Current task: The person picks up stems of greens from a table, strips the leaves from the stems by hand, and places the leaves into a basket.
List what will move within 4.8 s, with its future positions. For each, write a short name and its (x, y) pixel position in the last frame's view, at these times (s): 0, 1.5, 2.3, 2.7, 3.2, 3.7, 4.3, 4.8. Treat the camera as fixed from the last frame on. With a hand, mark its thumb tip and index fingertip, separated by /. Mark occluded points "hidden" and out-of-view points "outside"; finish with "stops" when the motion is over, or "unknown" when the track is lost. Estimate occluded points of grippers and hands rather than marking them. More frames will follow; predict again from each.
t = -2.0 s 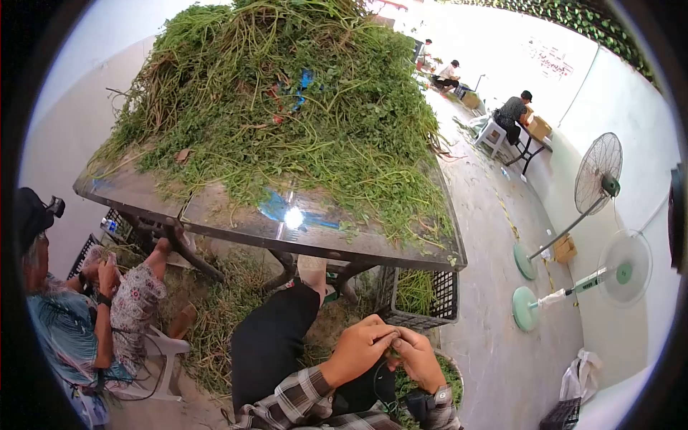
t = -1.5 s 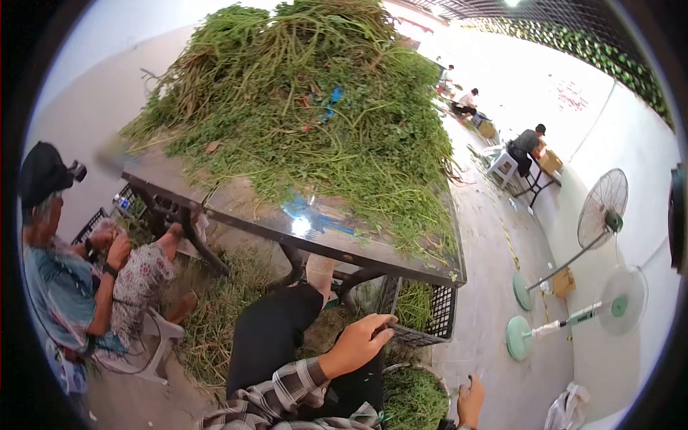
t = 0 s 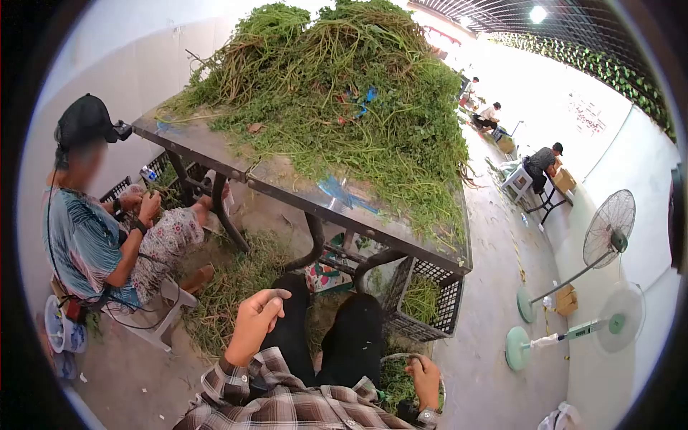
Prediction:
green stalks with broad leaves: hidden (383, 38) (399, 60) (394, 102) (371, 172) stops
long branching stalk with reddish base: (349, 41) (349, 41) (349, 41) (349, 41) (349, 41) (349, 41) (341, 44) (357, 71)
left hand: (278, 300)/(288, 297) (245, 253)/(250, 258) (242, 242)/(244, 256) (230, 263)/(237, 266) (228, 258)/(234, 266) (229, 247)/(234, 257) (226, 248)/(226, 253) (237, 258)/(242, 265)
right hand: (415, 361)/(411, 359) (415, 84)/(410, 86) (408, 88)/(404, 89) (407, 134)/(401, 137) (383, 139)/(385, 143) (352, 41)/(381, 30) (346, 57)/(354, 64) (371, 104)/(383, 113)

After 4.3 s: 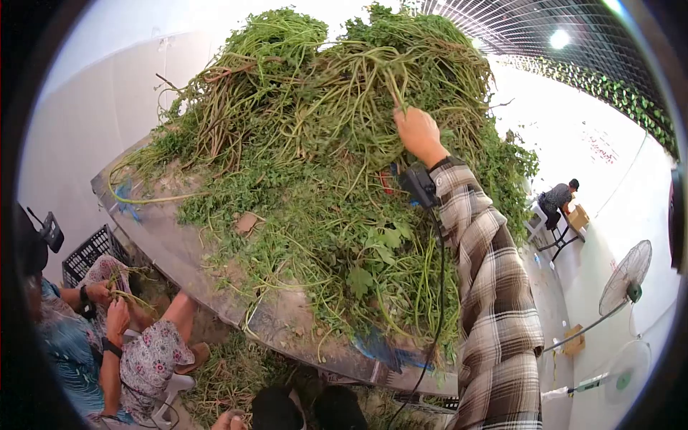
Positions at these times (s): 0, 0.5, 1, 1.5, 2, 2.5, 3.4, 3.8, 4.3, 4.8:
long branching stalk with reddish base: (376, 77) (412, 135) (447, 233) (451, 289) stops
left hand: (235, 417)/(234, 411) outside outside outside outside outside outside outside outside outside
right hand: (397, 109)/(406, 121) (446, 218)/(459, 230) (496, 312)/(501, 314) (501, 365)/(512, 344) (494, 379)/(490, 381) (486, 373)/(486, 378) stops

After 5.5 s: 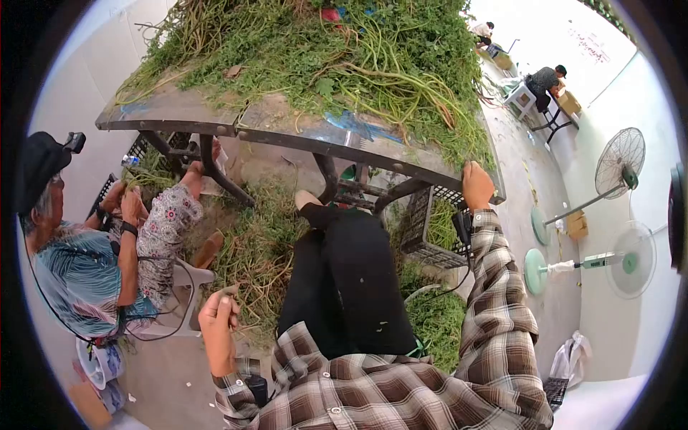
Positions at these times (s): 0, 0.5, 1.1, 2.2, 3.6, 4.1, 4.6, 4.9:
small forked leafy sprig: hidden hidden hidden hidden hidden hidden (430, 90) (468, 78)
left hand: (225, 296)/(234, 292) (227, 308)/(236, 303) (287, 232)/(294, 231) (343, 268)/(351, 276) (352, 255)/(354, 253) (246, 249)/(254, 245) (252, 255)/(261, 252) (259, 254)/(268, 252)
right hand: (465, 164)/(469, 171) (465, 164)/(469, 171) (465, 165)/(469, 172) (466, 164)/(471, 174) (464, 166)/(469, 174) (479, 122)/(478, 127) (437, 85)/(436, 80) (479, 78)/(476, 77)

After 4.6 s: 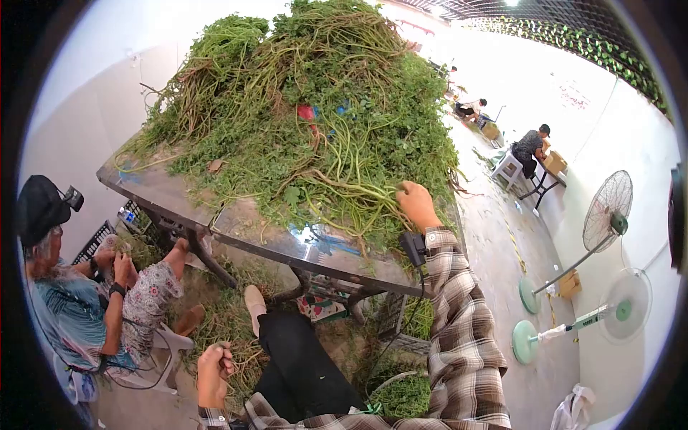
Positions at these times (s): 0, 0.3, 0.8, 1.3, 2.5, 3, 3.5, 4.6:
small forked leafy sprig: (393, 196) (432, 179) (491, 159) (379, 287) (356, 335) (366, 343) (369, 346) (356, 344)
left hand: (218, 347)/(226, 345) (223, 347)/(232, 346) (244, 349)/(252, 347) (313, 343)/(327, 345) (351, 358)/(351, 367) (353, 359)/(351, 364) (349, 360)/(342, 365) (341, 358)/(334, 372)
right hand: (400, 191)/(401, 184) (443, 179)/(441, 177) (525, 156)/(520, 150) (388, 313)/(382, 300) (364, 348)/(361, 353) (387, 355)/(379, 355) (448, 333)/(446, 331) (462, 350)/(460, 352)

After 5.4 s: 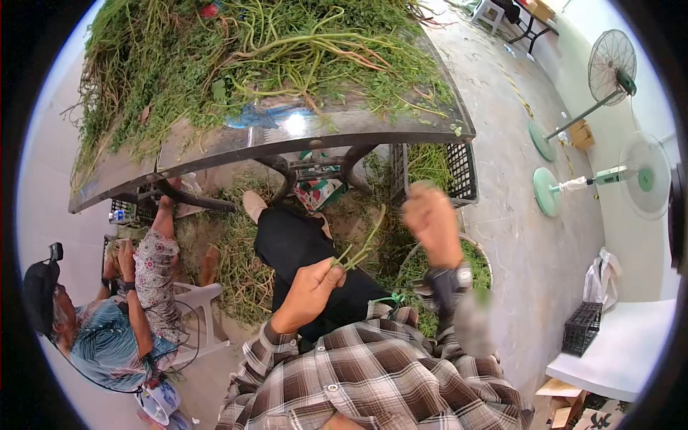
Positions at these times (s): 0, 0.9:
small forked leafy sprig: (360, 247) (331, 233)
left hand: (338, 266)/(335, 283) (335, 254)/(346, 253)
right hand: (430, 189)/(428, 191) (337, 272)/(328, 252)

